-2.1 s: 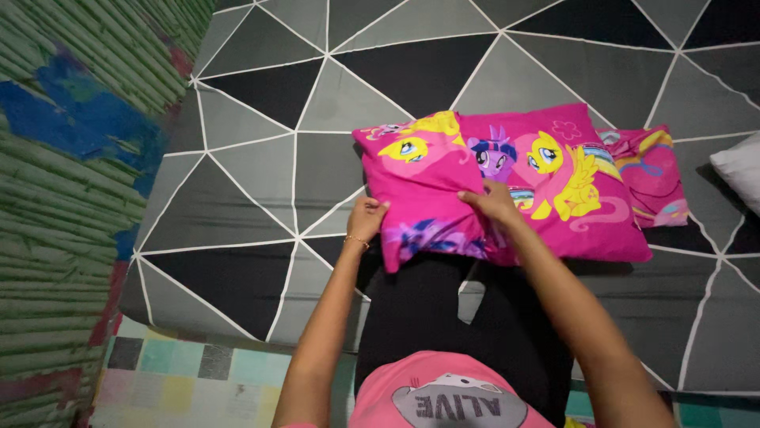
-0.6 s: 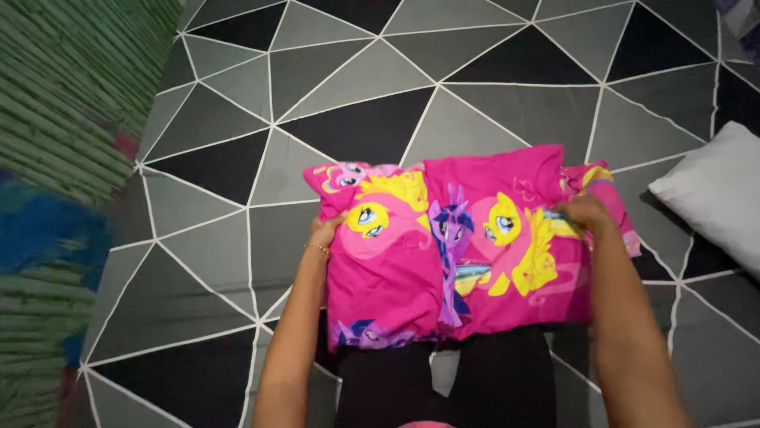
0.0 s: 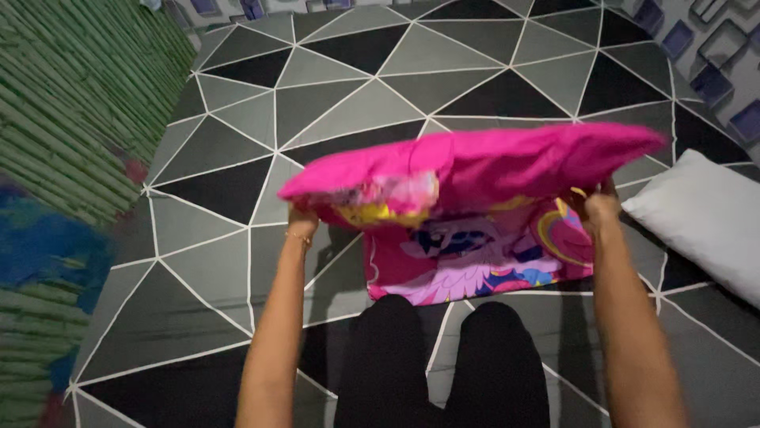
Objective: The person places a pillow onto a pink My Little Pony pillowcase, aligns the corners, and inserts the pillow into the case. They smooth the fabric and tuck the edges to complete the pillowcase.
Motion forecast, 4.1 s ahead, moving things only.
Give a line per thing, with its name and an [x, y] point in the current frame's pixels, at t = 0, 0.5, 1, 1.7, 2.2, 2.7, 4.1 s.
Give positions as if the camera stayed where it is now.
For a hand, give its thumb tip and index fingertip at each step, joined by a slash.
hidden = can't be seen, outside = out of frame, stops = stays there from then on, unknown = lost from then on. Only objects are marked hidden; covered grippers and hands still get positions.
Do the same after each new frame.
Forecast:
pillow in pink My Little Pony case: [463, 172] [468, 266] [465, 267] [461, 274] [462, 271] [482, 258] [488, 351]
left hand: [315, 205]/[316, 186] [340, 284]/[345, 274] [335, 276]/[323, 295] [338, 260]/[343, 269] [360, 264]/[356, 260] [369, 249]/[365, 238] [426, 228]/[435, 223]
right hand: [584, 179]/[592, 159] [590, 254]/[579, 259] [593, 257]/[593, 265] [569, 251]/[575, 261] [573, 266]/[583, 266] [607, 275]/[622, 277] outside

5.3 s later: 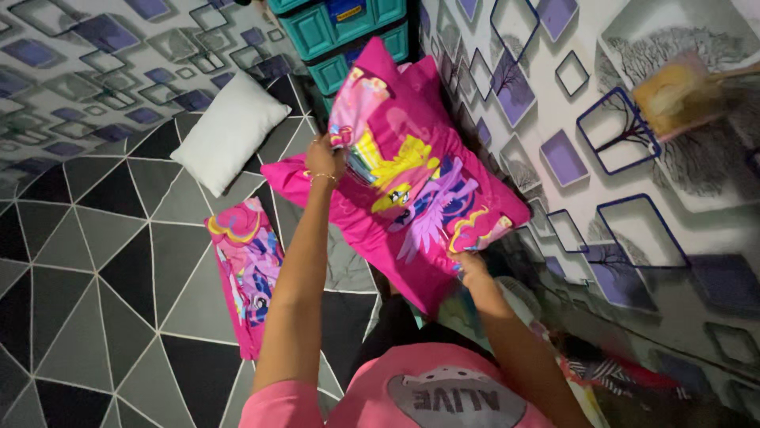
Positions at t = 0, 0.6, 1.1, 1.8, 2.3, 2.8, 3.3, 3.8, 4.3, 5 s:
pillow in pink My Little Pony case: [401, 184] [432, 150] [434, 137] [430, 127] [422, 142] stops
left hand: [343, 148]/[337, 139] [390, 101]/[388, 96] [413, 144]/[417, 119] [423, 201]/[431, 175] [413, 234]/[403, 199] [376, 284]/[351, 263] [342, 316]/[308, 302] [337, 302]/[309, 287] [355, 298]/[330, 279] [435, 290]/[421, 266]
right hand: [447, 244]/[451, 230] [445, 223]/[447, 216] [446, 222]/[447, 213] [451, 206]/[458, 202] [438, 207]/[440, 205] [386, 235]/[384, 227] [352, 262]/[349, 256] [359, 264]/[357, 255] [369, 267]/[371, 254] [449, 272]/[451, 253]

